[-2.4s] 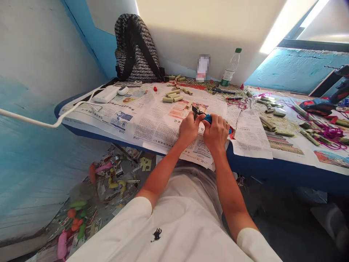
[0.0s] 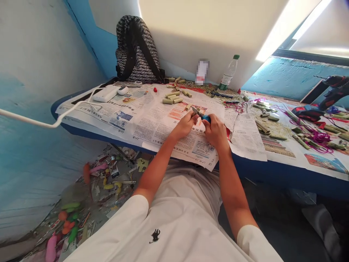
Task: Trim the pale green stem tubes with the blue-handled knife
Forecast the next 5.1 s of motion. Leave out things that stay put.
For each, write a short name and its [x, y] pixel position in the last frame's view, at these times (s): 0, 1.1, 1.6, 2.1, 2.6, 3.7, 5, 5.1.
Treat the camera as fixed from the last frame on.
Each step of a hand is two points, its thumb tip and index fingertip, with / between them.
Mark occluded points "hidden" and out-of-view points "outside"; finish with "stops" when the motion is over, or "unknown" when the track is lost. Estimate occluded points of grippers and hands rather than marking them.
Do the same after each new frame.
left hand: [199, 114]/[196, 120] [202, 117]/[197, 121] [202, 117]/[197, 121] [201, 116]/[196, 120] [204, 116]/[196, 119] [202, 119]/[199, 119] [201, 119]/[202, 115] [200, 118]/[201, 115]

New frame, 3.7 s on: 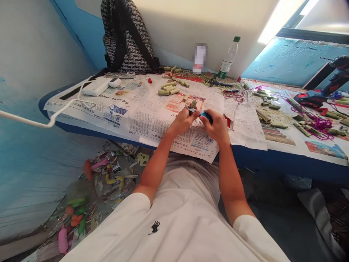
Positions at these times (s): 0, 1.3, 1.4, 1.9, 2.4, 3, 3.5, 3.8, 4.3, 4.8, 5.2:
left hand: [201, 110]/[197, 110] [200, 110]/[200, 106] [198, 109]/[200, 106] [200, 111]/[199, 111] [197, 111]/[197, 112] [197, 111]/[196, 113] [197, 109]/[195, 114] [198, 109]/[195, 115] [197, 109]/[195, 115] [196, 110]/[195, 115] [195, 111]/[192, 117]
right hand: [200, 116]/[201, 116] [204, 115]/[205, 115] [204, 114]/[206, 115] [205, 111]/[206, 116] [204, 111]/[205, 117] [205, 113]/[204, 117] [206, 113]/[204, 116] [205, 113]/[205, 116] [207, 113]/[205, 116] [207, 112]/[205, 116] [209, 113]/[207, 114]

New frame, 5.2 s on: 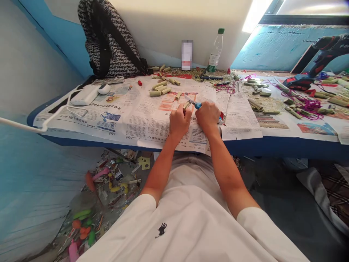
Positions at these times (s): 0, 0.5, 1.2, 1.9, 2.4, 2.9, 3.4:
right hand: [203, 108]/[201, 110] [197, 111]/[197, 113] [201, 108]/[200, 110] [196, 112]/[196, 114] [195, 113]/[196, 115] [195, 112]/[196, 113] [198, 112]/[197, 112]

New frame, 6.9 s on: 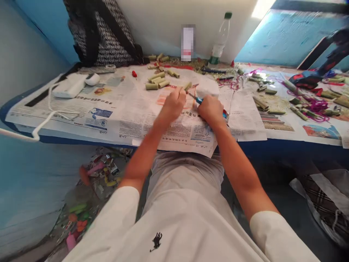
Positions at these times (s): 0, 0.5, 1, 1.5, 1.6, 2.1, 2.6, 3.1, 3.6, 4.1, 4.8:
blue-handled utility knife: [199, 100] [217, 52] [209, 61] [203, 76] [202, 80] [197, 87] [200, 93] [201, 96] [201, 97] [200, 99] [202, 94]
pale green stem tube: [186, 89] [173, 49] [176, 55] [182, 64] [184, 69] [182, 71] [190, 79] [189, 80] [188, 82] [185, 82] [185, 79]
left hand: [185, 89]/[186, 95] [172, 54]/[175, 57] [175, 58]/[179, 63] [184, 62]/[187, 70] [185, 66]/[188, 74] [186, 75]/[185, 79] [195, 81]/[192, 90] [192, 83]/[190, 91] [188, 88]/[185, 91] [188, 87]/[184, 92] [188, 84]/[183, 90]
right hand: [201, 103]/[202, 104] [203, 61]/[212, 64] [201, 64]/[204, 64] [197, 79]/[199, 77] [197, 81]/[199, 78] [191, 89]/[193, 86] [198, 95]/[200, 96] [201, 98]/[200, 100] [201, 100]/[200, 101] [201, 101]/[200, 102] [204, 95]/[205, 96]

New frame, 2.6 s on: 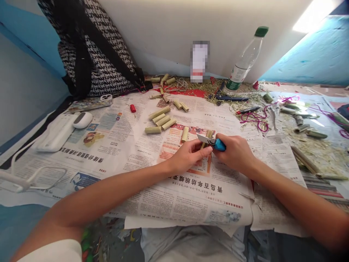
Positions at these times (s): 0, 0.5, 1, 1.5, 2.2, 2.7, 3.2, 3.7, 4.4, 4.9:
blue-handled utility knife: [218, 144] [218, 145] [218, 147] [216, 148] [219, 140] [228, 135] [217, 147] [217, 147] [217, 150] [237, 126]
pale green stem tube: [207, 140] [205, 140] [203, 141] [199, 140] [199, 137] [199, 138] [199, 139] [200, 140] [201, 141] [206, 146]
left hand: [215, 150]/[209, 152] [210, 150]/[205, 153] [204, 151]/[199, 155] [204, 149]/[197, 155] [203, 144]/[196, 155] [201, 145]/[196, 154] [204, 149]/[198, 158] [204, 150]/[197, 162] [204, 152]/[198, 161] [206, 153]/[201, 159]
right hand: [215, 148]/[218, 148] [219, 150]/[216, 149] [219, 152]/[217, 151] [218, 152]/[217, 152] [223, 142]/[222, 142] [227, 138]/[229, 142] [217, 152]/[217, 152] [219, 152]/[218, 152] [218, 154]/[218, 155] [238, 132]/[237, 135]

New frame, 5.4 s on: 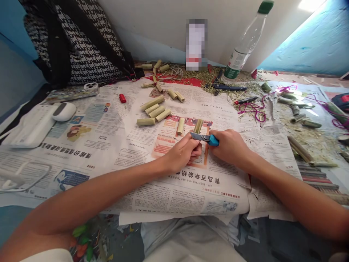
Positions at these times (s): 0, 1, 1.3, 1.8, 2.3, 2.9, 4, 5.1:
blue-handled utility knife: [213, 140] [218, 131] [216, 132] [213, 136] [213, 135] [217, 127] [217, 132] [217, 129]
pale green stem tube: [197, 129] [196, 130] [199, 133] [198, 136] [198, 136] [198, 129] stops
right hand: [214, 146]/[213, 145] [222, 134]/[221, 134] [219, 137]/[217, 136] [219, 137]/[217, 135] [218, 136]/[216, 135] [218, 134]/[217, 133] [220, 137]/[218, 136] [221, 134]/[219, 133]

